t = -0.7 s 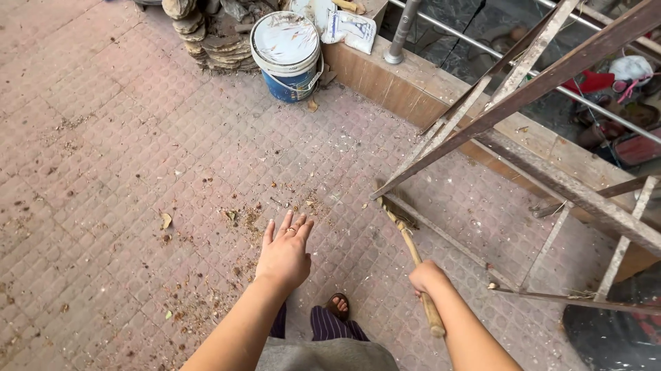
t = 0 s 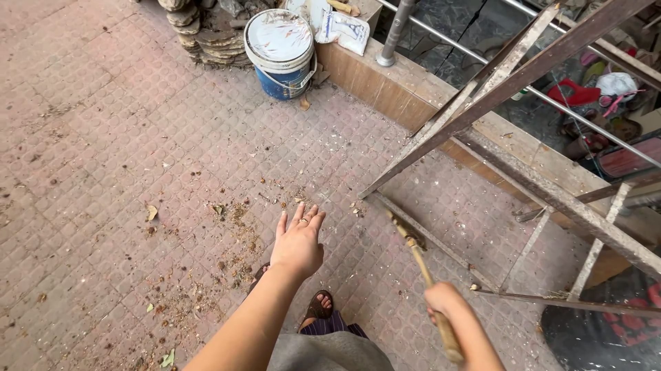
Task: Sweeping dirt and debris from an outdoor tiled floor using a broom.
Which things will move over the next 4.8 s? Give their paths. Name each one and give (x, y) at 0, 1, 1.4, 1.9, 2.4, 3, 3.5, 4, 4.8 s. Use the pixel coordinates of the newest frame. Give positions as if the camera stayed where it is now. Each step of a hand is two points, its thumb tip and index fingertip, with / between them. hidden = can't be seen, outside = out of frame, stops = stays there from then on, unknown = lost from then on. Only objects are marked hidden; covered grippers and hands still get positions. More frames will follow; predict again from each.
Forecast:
straw broom with wooden handle: (423, 270) (310, 227) (295, 182) (323, 178) (286, 142) (336, 137) (311, 98) (372, 113) (379, 74)
left hand: (316, 248)/(321, 212) (264, 198)/(267, 166) (253, 165)/(254, 136) (241, 138)/(244, 111) (243, 103)/(248, 79) (245, 82)/(249, 61) (284, 58)/(287, 37) (289, 53)/(293, 35) (322, 34)/(326, 16)
right hand: (430, 296)/(429, 300) (325, 248)/(328, 254) (322, 218)/(317, 215) (327, 197)/(333, 202) (310, 170)/(312, 171) (340, 152)/(339, 152) (337, 121)/(336, 125) (371, 127)/(368, 127) (375, 93)/(372, 92)

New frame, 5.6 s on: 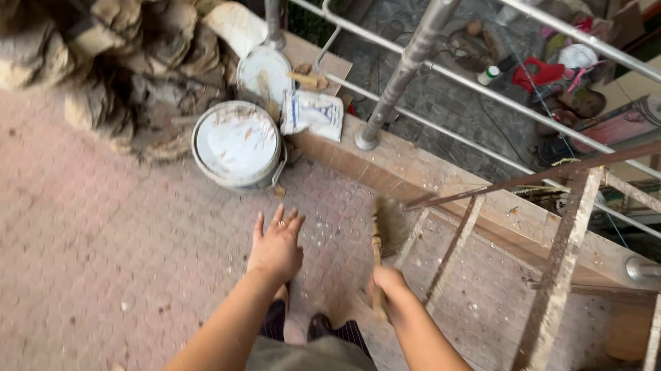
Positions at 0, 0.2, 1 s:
straw broom with wooden handle: (378, 258) (359, 250) (359, 225)
left hand: (296, 253)/(302, 217) (292, 238)/(297, 204) (264, 198)/(267, 167)
right hand: (374, 274)/(374, 280) (370, 281)/(378, 291) (399, 259)/(393, 258)

